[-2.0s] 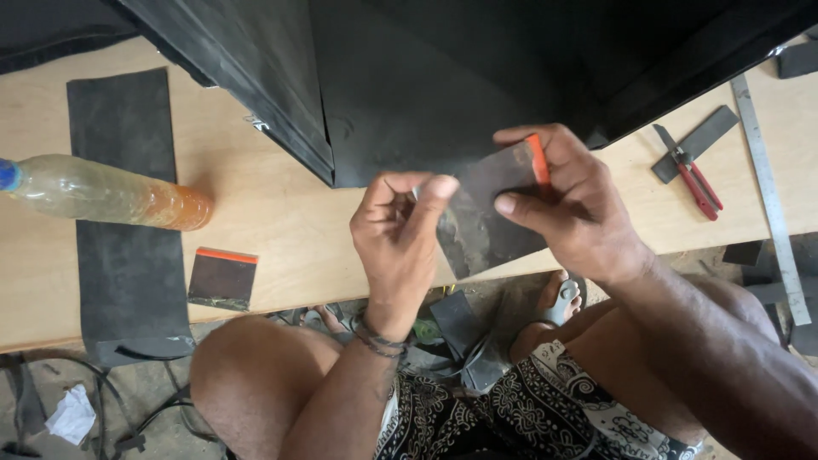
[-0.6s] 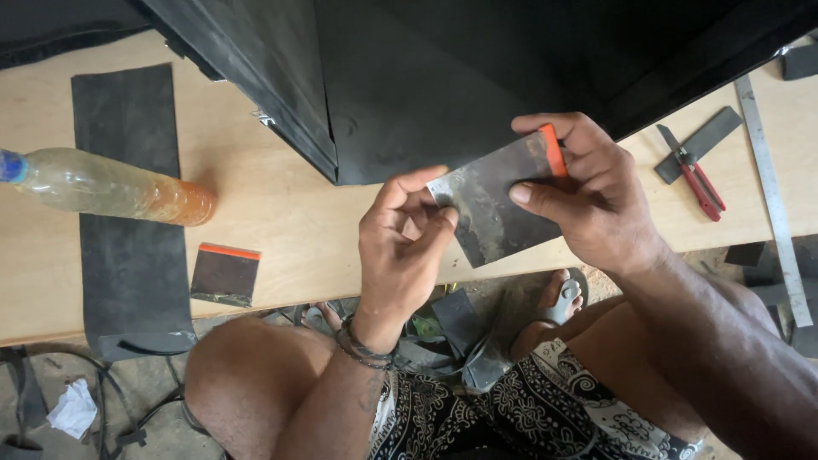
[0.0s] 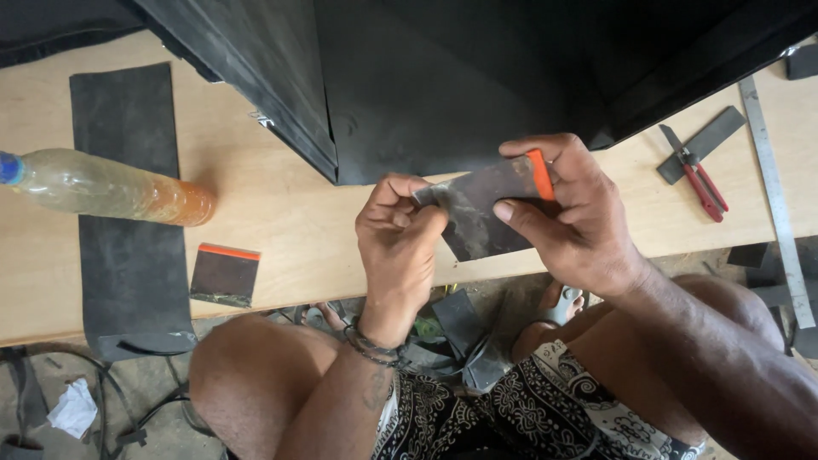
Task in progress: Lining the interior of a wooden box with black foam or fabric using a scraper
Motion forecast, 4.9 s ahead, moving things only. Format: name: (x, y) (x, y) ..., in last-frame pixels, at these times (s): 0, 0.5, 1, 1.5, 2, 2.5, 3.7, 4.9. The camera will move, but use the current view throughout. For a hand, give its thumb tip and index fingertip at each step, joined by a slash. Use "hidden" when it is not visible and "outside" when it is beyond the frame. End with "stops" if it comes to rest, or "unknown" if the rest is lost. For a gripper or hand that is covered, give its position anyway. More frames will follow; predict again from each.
metal scraper with orange grip: (488, 207) (486, 208) (512, 193) (520, 202) (514, 200) (525, 183) (501, 191) (498, 196)
left hand: (445, 214)/(431, 192) (439, 221)/(432, 198) (467, 232)/(458, 234) (450, 231)/(441, 215) (453, 231)/(456, 222) (456, 230)/(454, 174) (447, 221)/(441, 191) (445, 220)/(442, 195)
right hand: (504, 209)/(511, 151) (504, 209)/(507, 152) (529, 199)/(541, 151) (543, 218)/(538, 232) (536, 213)/(508, 212) (536, 209)/(521, 209) (494, 217)/(490, 222) (493, 227)/(490, 225)

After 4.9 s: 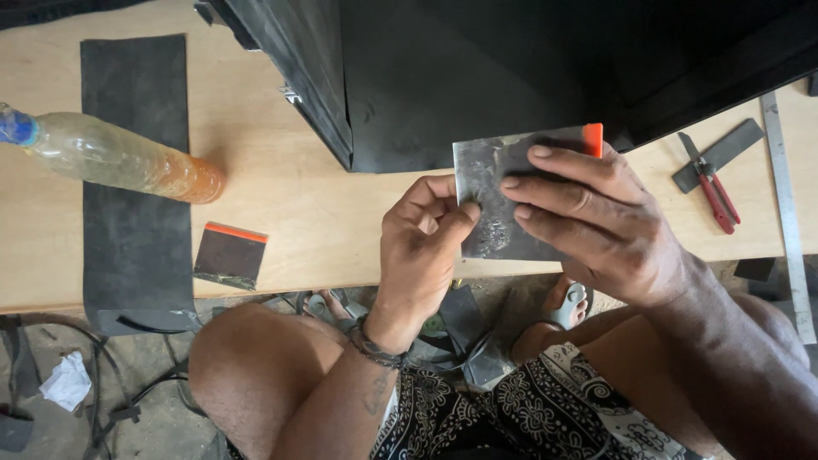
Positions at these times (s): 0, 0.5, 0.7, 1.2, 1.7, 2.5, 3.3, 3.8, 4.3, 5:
metal scraper with orange grip: (532, 194) (517, 205) (519, 201) (515, 195) (519, 193) (532, 185) (516, 196) (509, 195) stops
left hand: (474, 214)/(473, 189) (459, 185)/(455, 205) (466, 184)/(458, 196) (457, 196)/(462, 196) (472, 211)/(468, 185) (478, 209)/(473, 189) (466, 213)/(456, 192) (452, 215)/(448, 205) (462, 209)/(451, 182) (463, 201)/(468, 182)
right hand: (523, 225)/(521, 224) (504, 237)/(502, 235) (503, 227)/(504, 228) (510, 228)/(505, 223) (513, 215)/(510, 214) (521, 203)/(519, 208) (510, 211)/(510, 210) (508, 203)/(506, 209) (509, 209)/(505, 214) (507, 206)/(502, 207)

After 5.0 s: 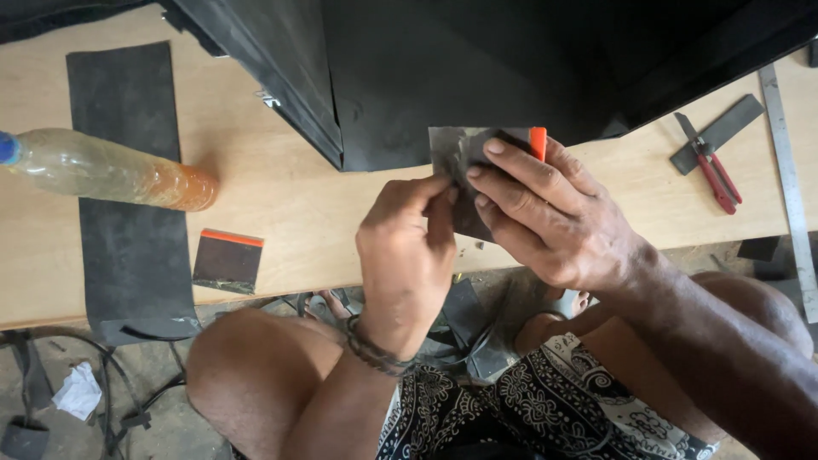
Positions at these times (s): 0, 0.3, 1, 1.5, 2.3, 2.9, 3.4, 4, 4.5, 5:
metal scraper with orange grip: (487, 187) (503, 176) (514, 175) (499, 194) (500, 192) (525, 177) (511, 194) stops
left hand: (442, 198)/(445, 179) (454, 215)/(465, 207) (457, 204)/(456, 183) (452, 205)/(442, 200) (441, 224)/(438, 202) (464, 209)/(466, 181) (467, 217)/(460, 208) (445, 227)/(450, 213) (450, 217)/(449, 210) (471, 235)/(465, 200)
right hand: (488, 201)/(482, 201) (493, 185)/(499, 189) (504, 184)/(506, 191) (501, 199)/(489, 203) (502, 202)/(497, 204) (516, 189)/(511, 193) (512, 206)/(507, 210) stops

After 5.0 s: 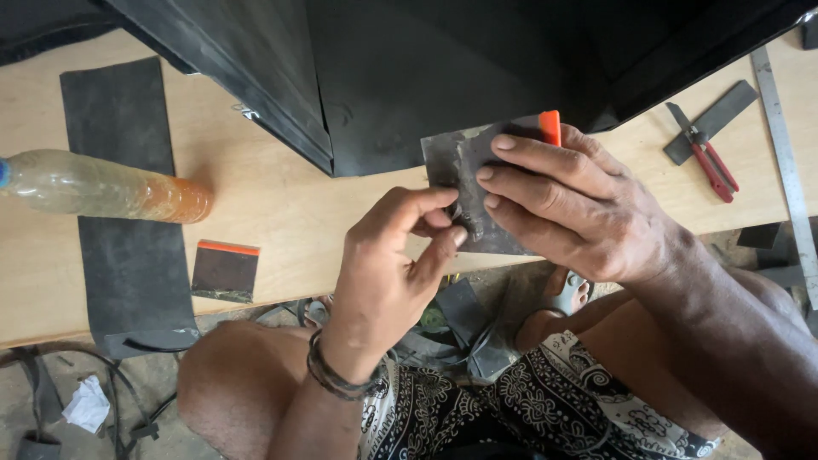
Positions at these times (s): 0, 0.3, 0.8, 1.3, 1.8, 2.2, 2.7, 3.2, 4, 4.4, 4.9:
metal scraper with orange grip: (497, 187) (502, 176) (501, 189) (501, 180) (500, 181) (498, 180) (488, 192) (499, 181) (498, 182) (493, 192) (484, 199)
left hand: (461, 234)/(453, 199) (430, 225)/(443, 205) (454, 215)/(450, 211) (446, 234)/(438, 214) (441, 223)/(456, 204) (436, 216)/(448, 201) (443, 231)/(440, 220) (454, 218)/(447, 207) (443, 223)/(440, 206) (462, 217)/(444, 213) (451, 222)/(443, 209)
right hand: (500, 200)/(496, 204) (501, 191)/(498, 194) (501, 200)/(496, 207) (502, 196)/(500, 195) (501, 198)/(500, 197) (498, 196)/(499, 197) (495, 209)/(490, 206) (502, 197)/(499, 194) (499, 196)/(495, 195) (497, 202)/(490, 206) (491, 209)/(477, 218)

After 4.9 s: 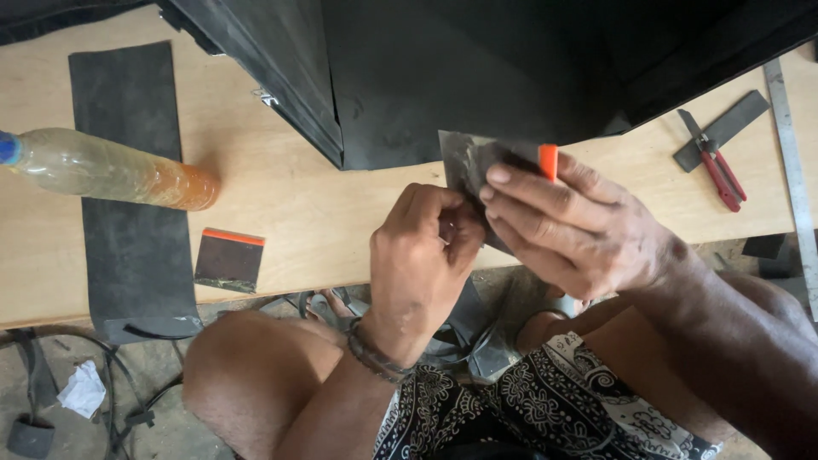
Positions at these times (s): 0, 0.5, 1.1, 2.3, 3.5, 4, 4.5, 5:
metal scraper with orange grip: (498, 199) (512, 200) (528, 183) (507, 163) (494, 191) (534, 160) (543, 153) (528, 151)
left hand: (464, 221)/(458, 208) (468, 224)/(453, 212) (456, 204)/(448, 195) (457, 214)/(458, 192) (448, 173)/(431, 189) (433, 188)/(425, 179) (457, 210)/(444, 204) (486, 228)/(481, 197)
right hand: (504, 210)/(491, 217) (514, 207)/(503, 222) (516, 197)/(519, 207) (573, 210)/(590, 79) (531, 199)/(534, 117) (569, 173)/(586, 83) (579, 166)/(592, 77) (563, 161)/(586, 87)

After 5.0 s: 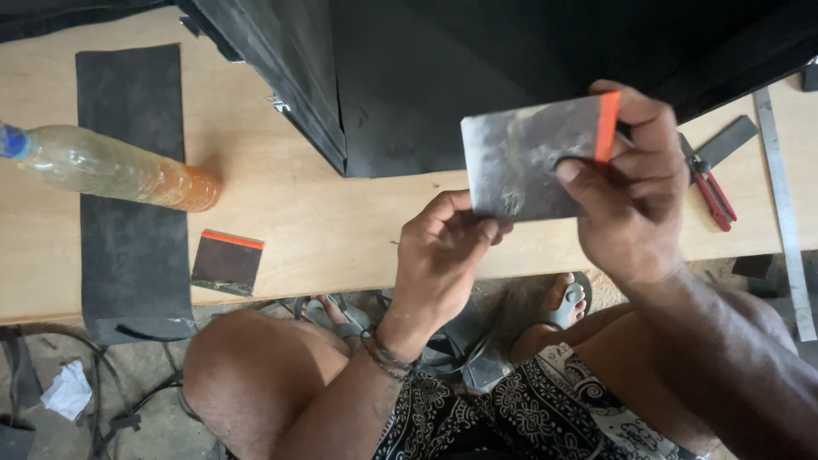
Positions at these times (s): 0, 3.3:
metal scraper with orange grip: (538, 160) (474, 204)
left hand: (493, 233)/(489, 203) (478, 213)/(474, 223)
right hand: (572, 171)/(597, 101) (516, 223)/(519, 196)

